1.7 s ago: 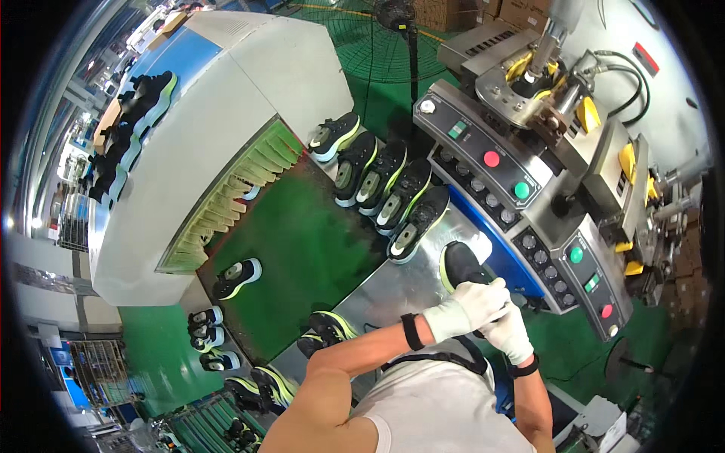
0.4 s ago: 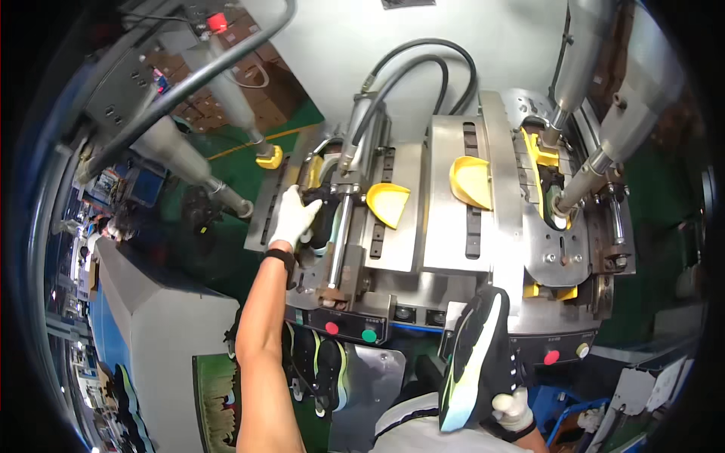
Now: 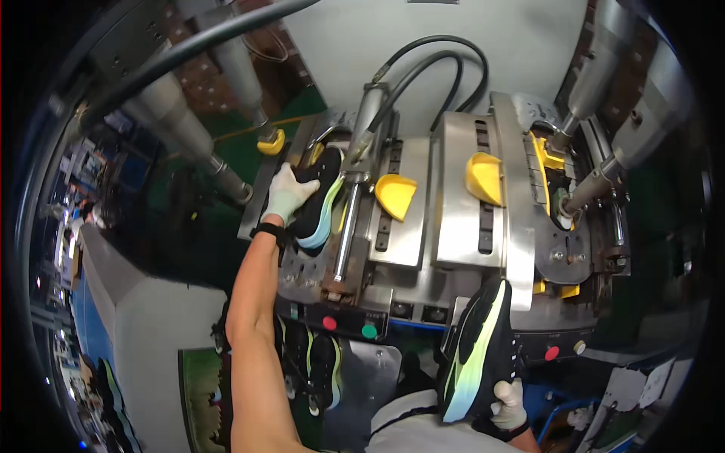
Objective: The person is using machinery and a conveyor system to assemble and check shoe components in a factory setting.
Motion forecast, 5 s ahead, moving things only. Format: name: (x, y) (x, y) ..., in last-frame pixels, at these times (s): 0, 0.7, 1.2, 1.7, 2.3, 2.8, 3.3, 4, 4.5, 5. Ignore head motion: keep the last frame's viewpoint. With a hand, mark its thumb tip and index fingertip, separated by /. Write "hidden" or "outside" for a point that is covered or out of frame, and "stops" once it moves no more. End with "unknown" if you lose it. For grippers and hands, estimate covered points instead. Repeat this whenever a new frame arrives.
black sneaker with green-blue sole: (480, 351) (431, 373) (482, 391) (493, 394) (383, 411) (384, 407) (430, 392) (588, 367) (592, 351) (535, 187)
black sneaker with green-blue sole: (317, 198) (352, 377) (356, 365) (343, 365) stops
black sneaker with green-blue sole: (560, 198) (560, 198) (560, 198) (560, 198) (560, 198) (560, 198) (560, 198) (563, 219) (545, 224) (418, 396)
left hand: (316, 182)/(293, 169) (348, 394)/(329, 388) (359, 385)/(341, 371) (433, 412)/(444, 355) (330, 397)/(369, 367) (329, 395)/(373, 364) (381, 383)/(420, 360) (545, 235)/(527, 206) (520, 220)/(522, 216) (378, 398)/(376, 378)
right hand: (496, 385)/(495, 348) (451, 403)/(453, 365) (482, 418)/(495, 380) (486, 411)/(492, 374) outside/(421, 395) (400, 452)/(405, 402) (431, 438)/(442, 408) (570, 394)/(574, 366) (575, 375)/(583, 353) (523, 198)/(529, 198)

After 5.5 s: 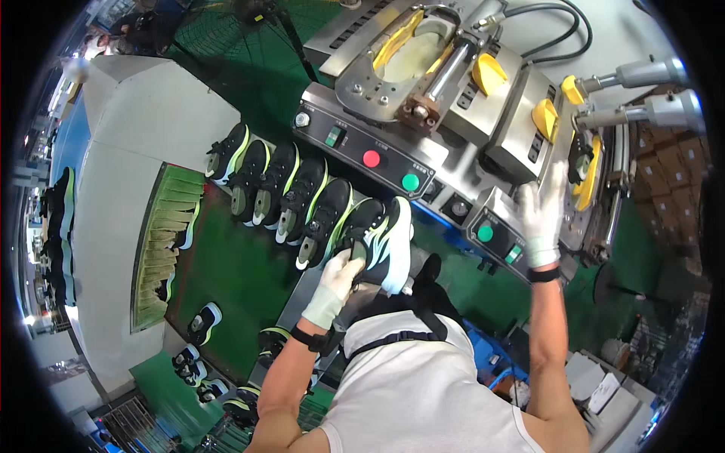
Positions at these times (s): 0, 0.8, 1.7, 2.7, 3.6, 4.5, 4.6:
black sneaker with green-blue sole: (379, 243) (434, 344) (342, 355) (263, 330) (258, 381) stops
left hand: (360, 260)/(366, 255) (419, 299)/(419, 289) (340, 357)/(334, 352) (256, 331)/(256, 327) (261, 387)/(259, 385) (180, 359)/(179, 361) (180, 364)/(180, 364)
right hand: (527, 185)/(553, 162) (447, 332)/(430, 330) (374, 338)/(367, 333) (424, 287)/(426, 283) (442, 322)/(444, 322) (294, 333)/(298, 318) (269, 359)/(269, 342)

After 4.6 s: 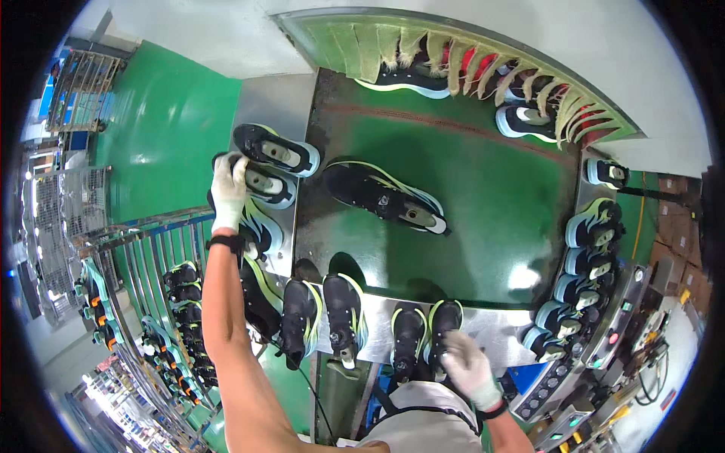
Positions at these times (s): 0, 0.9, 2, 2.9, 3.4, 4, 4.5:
black sneaker with green-blue sole: (344, 317) (363, 325) outside outside hidden hidden hidden
black sneaker with green-blue sole: (258, 181) (302, 298) outside outside hidden hidden hidden
black sneaker with green-blue sole: (385, 196) (385, 196) (385, 196) (385, 196) (385, 196) (387, 211) (475, 289)
left hand: (243, 159)/(238, 154) (240, 260)/(263, 262) outside outside (503, 403)/(514, 392) (394, 208)/(371, 189) (487, 277)/(480, 270)
right hand: (445, 359)/(454, 336) (372, 335)/(377, 310) outside outside (489, 448)/(498, 439) (499, 401)/(503, 394) (518, 389)/(541, 363)

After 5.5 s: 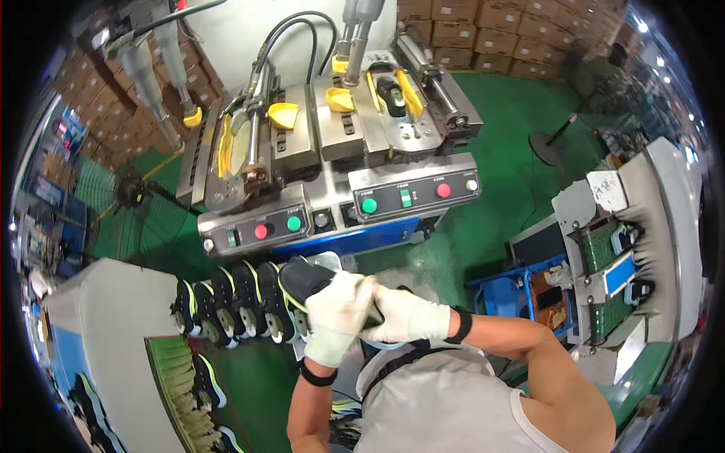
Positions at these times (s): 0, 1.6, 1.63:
black sneaker with green-blue sole: (323, 292) (571, 258) (569, 282)
left hand: (368, 287)/(365, 282) (455, 170)/(455, 167) (462, 175)/(461, 173)
right hand: (366, 335)/(365, 301) (565, 296)/(547, 276) (595, 317)/(580, 299)

